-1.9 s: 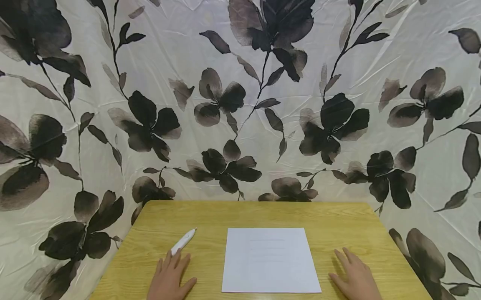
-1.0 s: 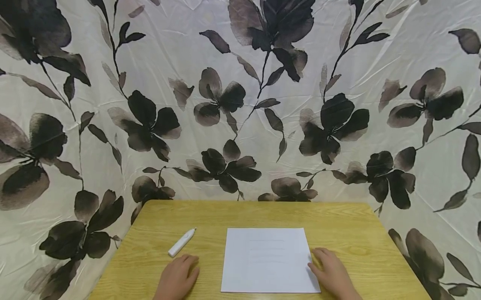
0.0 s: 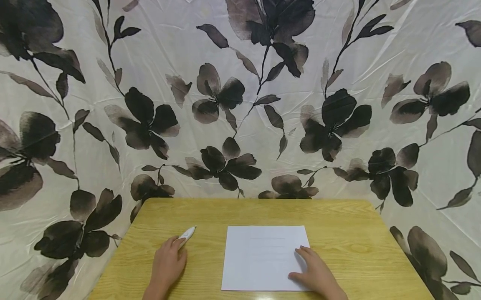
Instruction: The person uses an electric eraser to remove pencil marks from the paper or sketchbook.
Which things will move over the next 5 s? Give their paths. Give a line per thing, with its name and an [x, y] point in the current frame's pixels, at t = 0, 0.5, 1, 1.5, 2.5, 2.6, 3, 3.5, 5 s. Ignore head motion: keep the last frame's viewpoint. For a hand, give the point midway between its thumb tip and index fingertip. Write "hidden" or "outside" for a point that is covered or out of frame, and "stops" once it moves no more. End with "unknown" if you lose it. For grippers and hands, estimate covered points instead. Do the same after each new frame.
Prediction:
white electric eraser: [184, 238] [184, 239] [184, 239] [184, 237] [192, 233] [194, 233] [201, 230] [218, 231] [233, 236]
left hand: [180, 242] [179, 237] [181, 236] [181, 235] [193, 226] [195, 228] [201, 226] [217, 228] [232, 234]

